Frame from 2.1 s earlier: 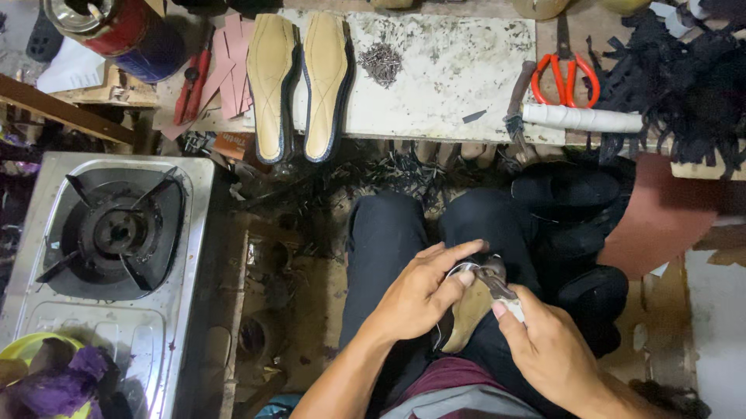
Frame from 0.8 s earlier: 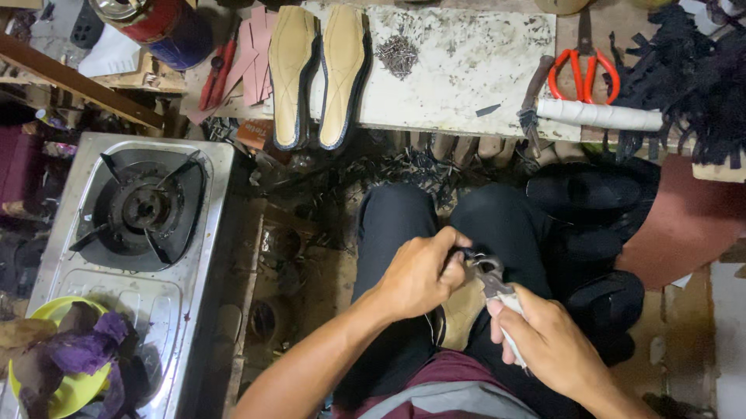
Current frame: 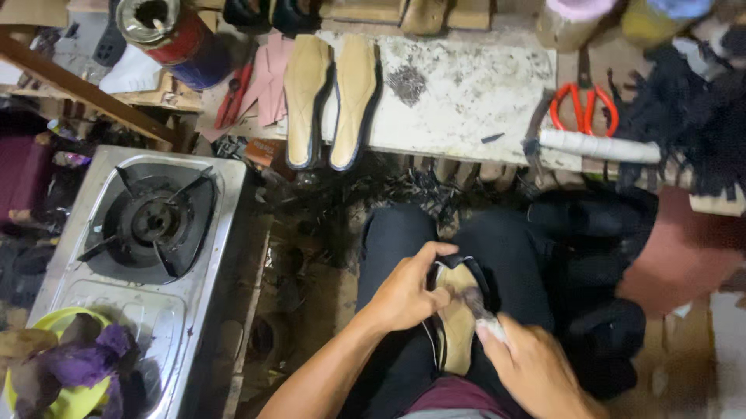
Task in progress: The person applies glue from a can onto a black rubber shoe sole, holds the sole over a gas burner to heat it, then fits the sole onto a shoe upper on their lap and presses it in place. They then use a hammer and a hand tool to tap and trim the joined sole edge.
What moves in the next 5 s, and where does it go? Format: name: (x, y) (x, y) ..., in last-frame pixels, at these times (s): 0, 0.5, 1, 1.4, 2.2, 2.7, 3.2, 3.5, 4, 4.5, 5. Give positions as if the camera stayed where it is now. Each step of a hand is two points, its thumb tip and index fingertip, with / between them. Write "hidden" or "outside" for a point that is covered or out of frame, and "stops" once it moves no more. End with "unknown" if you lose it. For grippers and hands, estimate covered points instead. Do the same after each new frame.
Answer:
black shoe upper on a wooden last: (456, 314) (457, 296) (450, 280) (435, 280) (467, 355) (467, 359) (468, 349) (477, 249) (461, 269) (456, 279) (461, 272)
metal pincers with white-wrapped handles: (488, 322) (532, 391) (532, 391) (532, 391) (532, 391) (532, 391) (532, 391) (515, 386) (552, 325) (550, 290) (540, 274)
left hand: (452, 289)/(456, 247) (412, 253)/(411, 210) (408, 256)/(408, 232) (390, 259)/(395, 237) (427, 334)/(426, 328) (421, 328)/(419, 333) (426, 319)/(488, 318) (481, 286)/(462, 243) (491, 302)/(484, 262) (489, 305)/(484, 273) (496, 302)/(493, 267)
right hand: (487, 332)/(494, 327) (513, 336)/(508, 319) (486, 327)/(504, 282) (479, 333)/(486, 292) (514, 342)/(517, 340) (511, 346)/(515, 342) (505, 320)/(492, 309) (503, 407)/(511, 365) (531, 340)/(525, 327) (525, 286)/(526, 294) (532, 293)/(538, 289)

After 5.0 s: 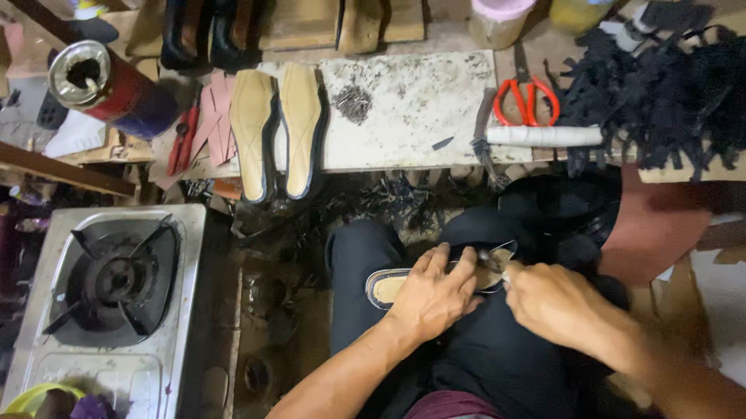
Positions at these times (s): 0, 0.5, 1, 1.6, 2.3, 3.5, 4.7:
black shoe upper on a wooden last: (441, 277) (437, 282) (439, 282) (439, 279) (464, 337) (480, 339) (441, 356)
metal pincers with white-wrapped handles: (506, 272) (511, 289) (531, 295) (540, 322) (532, 341) (533, 329) (470, 340)
left hand: (477, 303)/(469, 268) (472, 308)/(461, 277) (473, 305)/(459, 282) (502, 280)/(483, 254) (466, 307)/(464, 272) (479, 329)/(480, 285) (429, 313)/(435, 305)
right hand: (512, 286)/(518, 281) (492, 294)/(497, 304) (495, 293)/(496, 299) (524, 313)/(512, 311) (528, 344)/(505, 326) (516, 342)/(532, 359) (473, 361)/(484, 353)

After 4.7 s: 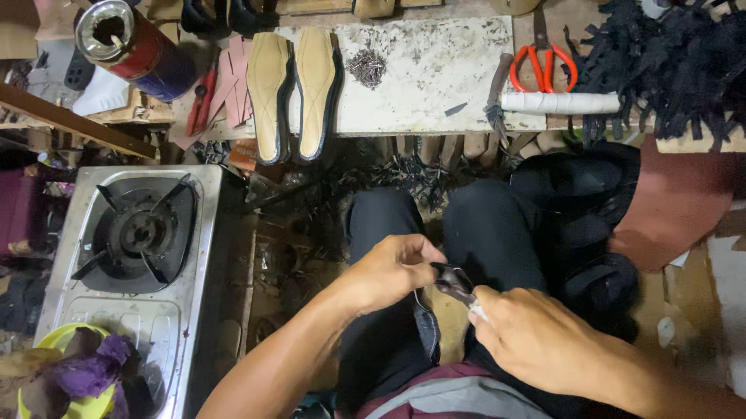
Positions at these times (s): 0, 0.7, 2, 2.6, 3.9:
black shoe upper on a wooden last: (443, 317) (438, 302) (427, 283) (435, 292) (440, 296)
metal pincers with white-wrapped handles: (472, 300) (500, 353) stops
small metal nail: hidden hidden (395, 67) (434, 247) (427, 250)
left hand: (434, 276)/(440, 270) (413, 255)/(416, 241) (399, 251)/(405, 237) (413, 255)/(417, 234) (425, 252)/(423, 252)
right hand: (474, 321)/(486, 316) (496, 309)/(497, 291) (390, 65)/(396, 66) (439, 254)/(441, 255) (513, 121)/(523, 105)

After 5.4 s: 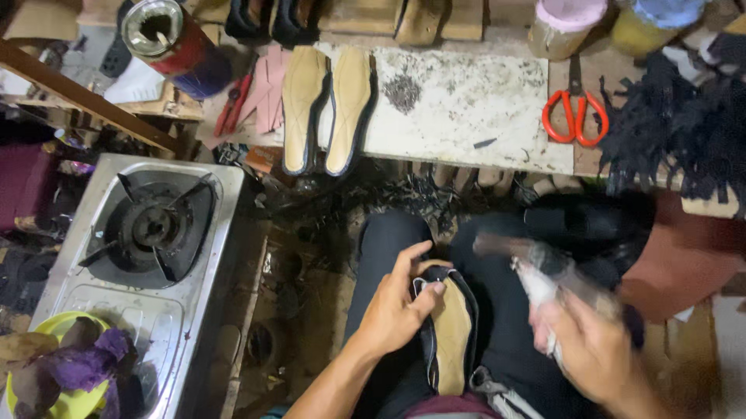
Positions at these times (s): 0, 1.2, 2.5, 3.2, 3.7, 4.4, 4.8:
black shoe upper on a wooden last: (449, 331) (443, 249) (449, 263) (453, 263) (440, 243) (448, 241) (453, 244)
metal pincers with white-wrapped handles: (506, 398) (506, 398) (453, 337) (455, 335) (428, 285) (440, 295) (463, 307)
hammer with white-wrapped handle: (541, 291) (582, 138) stops
left hand: (438, 288)/(430, 254) (397, 279)/(387, 250) (407, 315)/(407, 287) (406, 321)/(412, 288) (391, 273)/(391, 248) (407, 265)/(409, 241) (399, 269)/(407, 235)
right hand: (546, 298)/(531, 305) (504, 396)/(495, 356) (453, 351)/(438, 343) (448, 335)/(448, 310) (420, 289)/(428, 285) (443, 310)/(450, 306) (443, 305)/(446, 299)

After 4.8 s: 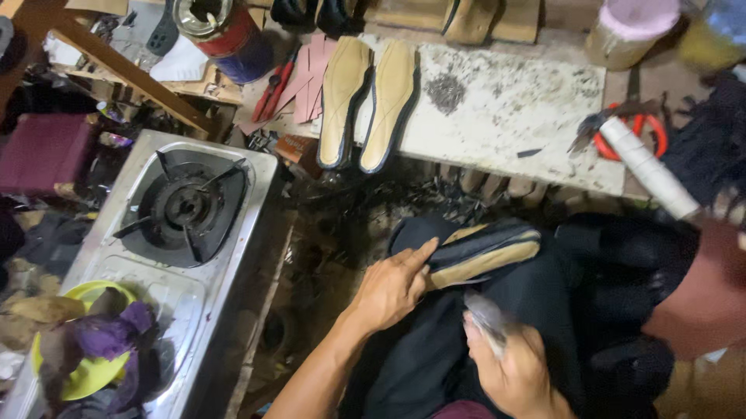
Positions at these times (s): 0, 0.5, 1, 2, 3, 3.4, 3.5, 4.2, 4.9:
black shoe upper on a wooden last: (480, 256) (467, 264) (490, 303) (472, 312) (517, 301) (536, 341) (515, 335) (505, 329) (504, 330)
metal pincers with white-wrapped handles: (490, 325) (577, 286) (581, 364) outside stops
left hand: (421, 275)/(433, 241) (417, 293)/(417, 260) (419, 279)/(428, 253) (419, 263)/(444, 268) (433, 299)/(426, 278) (479, 398)/(475, 318) (505, 378)/(508, 275) (493, 358)/(500, 273) (505, 351)/(510, 278)
right hand: (466, 318)/(468, 312) (548, 285)/(546, 283) (527, 352)/(547, 324) (516, 397)/(525, 364) (562, 347)/(621, 307) (534, 363)/(561, 294) (509, 355)/(523, 282) (507, 357)/(502, 294) (509, 343)/(508, 299)

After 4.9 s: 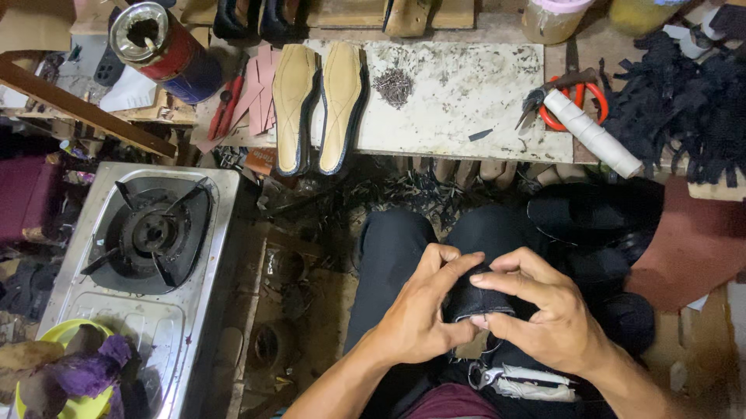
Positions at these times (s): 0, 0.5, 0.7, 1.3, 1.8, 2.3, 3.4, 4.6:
black shoe upper on a wooden last: (479, 307) (492, 276) (418, 289) (447, 313) (457, 322) (478, 319) (494, 324) (489, 327)
metal pincers with white-wrapped handles: (521, 382) (521, 382) (513, 379) (563, 385) (571, 335) (530, 302) (543, 305) (540, 309)
left hand: (481, 327)/(478, 256) (458, 313)/(448, 257) (403, 269)/(394, 239) (451, 289)/(443, 262) (473, 312)/(462, 263) (491, 309)/(481, 254) (503, 300)/(489, 253) (497, 290)/(491, 256)
right hand: (486, 319)/(479, 276) (580, 287)/(583, 269) (497, 378)/(501, 343) (580, 374)/(538, 335) (538, 334)/(518, 299) (537, 320)/(506, 274) (562, 328)/(527, 281) (531, 323)/(519, 292)

